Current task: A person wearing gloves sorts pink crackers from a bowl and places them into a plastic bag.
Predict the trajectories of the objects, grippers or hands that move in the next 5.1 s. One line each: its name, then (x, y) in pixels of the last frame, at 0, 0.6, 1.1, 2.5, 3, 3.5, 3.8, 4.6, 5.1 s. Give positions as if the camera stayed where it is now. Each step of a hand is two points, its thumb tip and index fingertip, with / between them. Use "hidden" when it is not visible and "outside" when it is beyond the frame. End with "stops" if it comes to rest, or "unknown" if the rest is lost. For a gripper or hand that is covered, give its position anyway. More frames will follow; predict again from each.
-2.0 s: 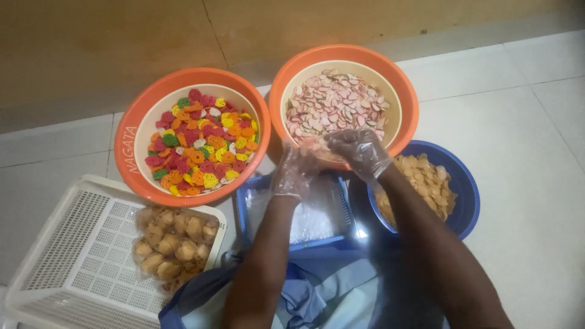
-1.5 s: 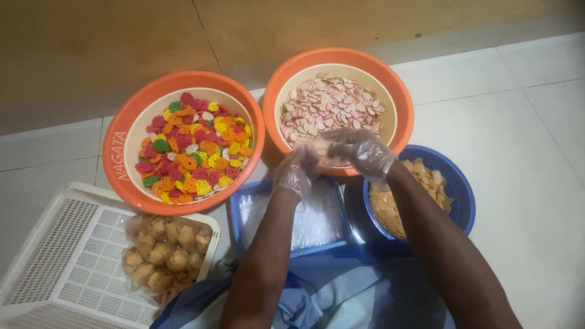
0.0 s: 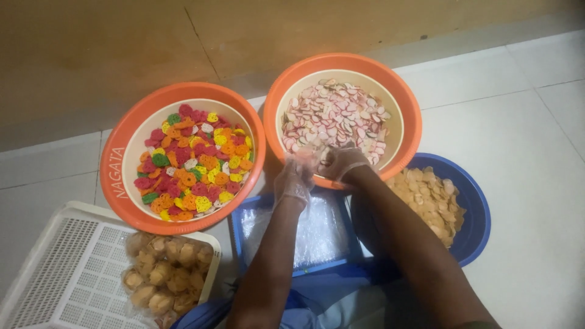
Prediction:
small clear plastic bag: (305, 159) (315, 151) (317, 149) (320, 157) (314, 153) stops
left hand: (294, 159)/(298, 162) (301, 151)/(298, 152) (300, 154)/(302, 150) (298, 150)/(307, 154) (304, 147)/(311, 147) (300, 152)/(305, 154) (296, 151)/(303, 156) (294, 152)/(303, 157) (319, 165)/(313, 162)
right hand: (319, 172)/(326, 164) (331, 164)/(333, 169) (345, 124)/(350, 113) (332, 148)/(329, 144) (358, 101)/(349, 107) (312, 180)/(321, 164) (316, 184)/(324, 171) (325, 179)/(334, 177) (325, 166)/(335, 171)

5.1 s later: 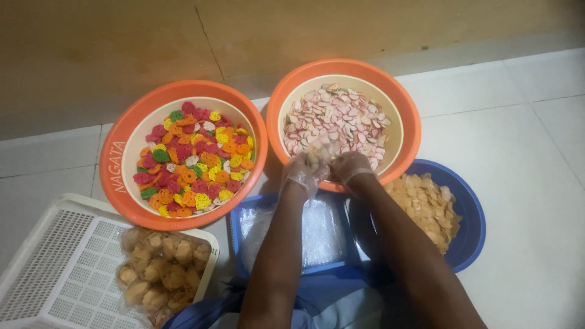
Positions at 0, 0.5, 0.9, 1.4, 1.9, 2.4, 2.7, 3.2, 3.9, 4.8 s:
left hand: (323, 164)/(317, 161) (303, 152)/(308, 157) (303, 152)/(309, 154) (303, 148)/(308, 153) (312, 159)/(310, 153) (298, 150)/(303, 155) (316, 163)/(312, 157) (328, 170)/(306, 153) (297, 152)/(305, 155) (306, 150)/(309, 152)
right hand: (327, 165)/(337, 171) (351, 134)/(353, 128) (338, 144)/(335, 131) (328, 133)/(328, 135) (338, 154)/(344, 149) (320, 180)/(328, 166) (323, 180)/(330, 165) (332, 169)/(329, 172) (342, 151)/(346, 146) (335, 133)/(336, 119)

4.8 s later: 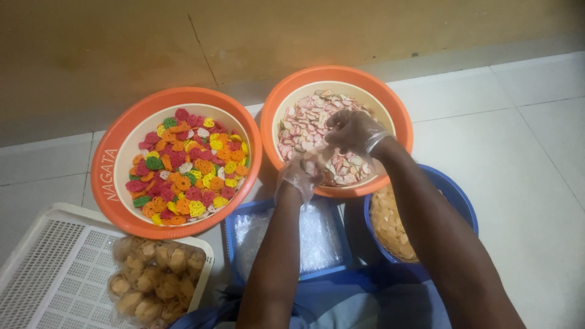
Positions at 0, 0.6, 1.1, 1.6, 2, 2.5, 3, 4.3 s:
left hand: (300, 157)/(303, 158) (297, 156)/(302, 159) (293, 161)/(307, 162) (295, 146)/(302, 151) (288, 154)/(300, 157) (289, 153)/(303, 156) stops
right hand: (329, 140)/(329, 126) (327, 135)/(324, 127) (318, 142)/(310, 125) (353, 113)/(353, 113) (336, 173)/(356, 156) (357, 184)/(342, 175) (345, 167)/(342, 170) (332, 147)/(332, 139)

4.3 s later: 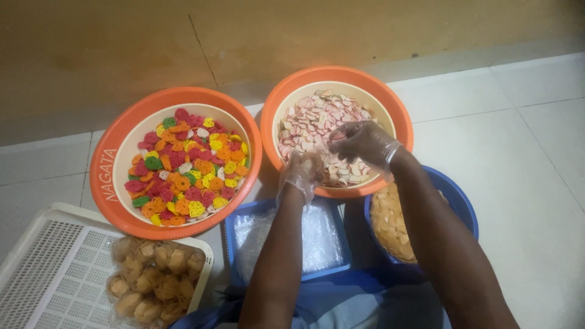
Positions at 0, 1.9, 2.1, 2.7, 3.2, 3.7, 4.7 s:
right hand: (332, 147)/(332, 139) (351, 110)/(346, 113) (348, 145)/(351, 139) (322, 184)/(327, 178) (327, 178)/(330, 180) (336, 180)/(334, 174) (347, 122)/(352, 122)

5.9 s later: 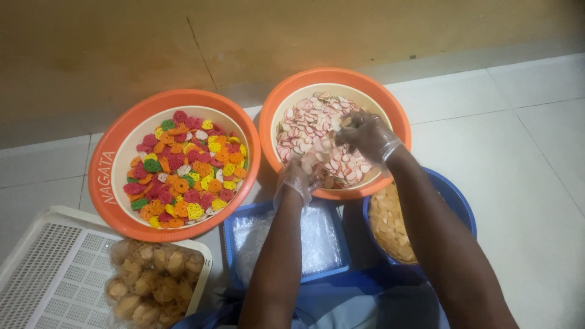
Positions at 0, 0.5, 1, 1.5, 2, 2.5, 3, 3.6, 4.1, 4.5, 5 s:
handful of pink crackers: (346, 126) (338, 132) (333, 141) (326, 149) hidden hidden hidden hidden hidden hidden hidden
left hand: (292, 158)/(303, 160) (292, 157)/(304, 160) (290, 156)/(300, 166) (294, 155)/(301, 164) (292, 155)/(303, 161) (299, 152)/(305, 161) (296, 152)/(305, 167) (292, 149)/(310, 151) stops
right hand: (339, 136)/(339, 125) (343, 143)/(339, 133) (340, 150)/(332, 134) (335, 149)/(330, 137) (336, 149)/(332, 144) (330, 143)/(325, 135) (332, 139)/(330, 127) (312, 163)/(306, 155) (341, 116)/(340, 120) (318, 187)/(324, 178) (320, 187)/(328, 183)

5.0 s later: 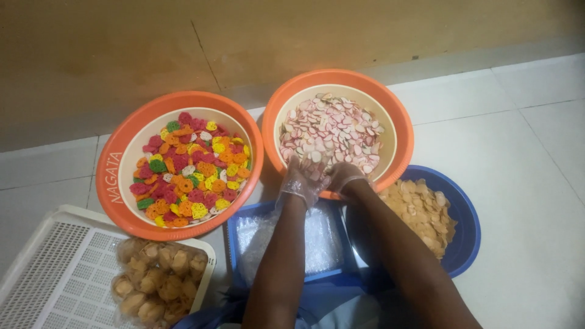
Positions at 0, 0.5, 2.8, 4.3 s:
small clear plastic bag: (313, 167) (313, 168) (313, 170) (319, 210)
left hand: (294, 152)/(311, 155) (293, 152)/(309, 157) (295, 173)/(301, 166) (317, 203)/(307, 188)
right hand: (323, 187)/(331, 183) (326, 185)/(333, 181) (317, 162)/(317, 159) (327, 205)/(327, 195)

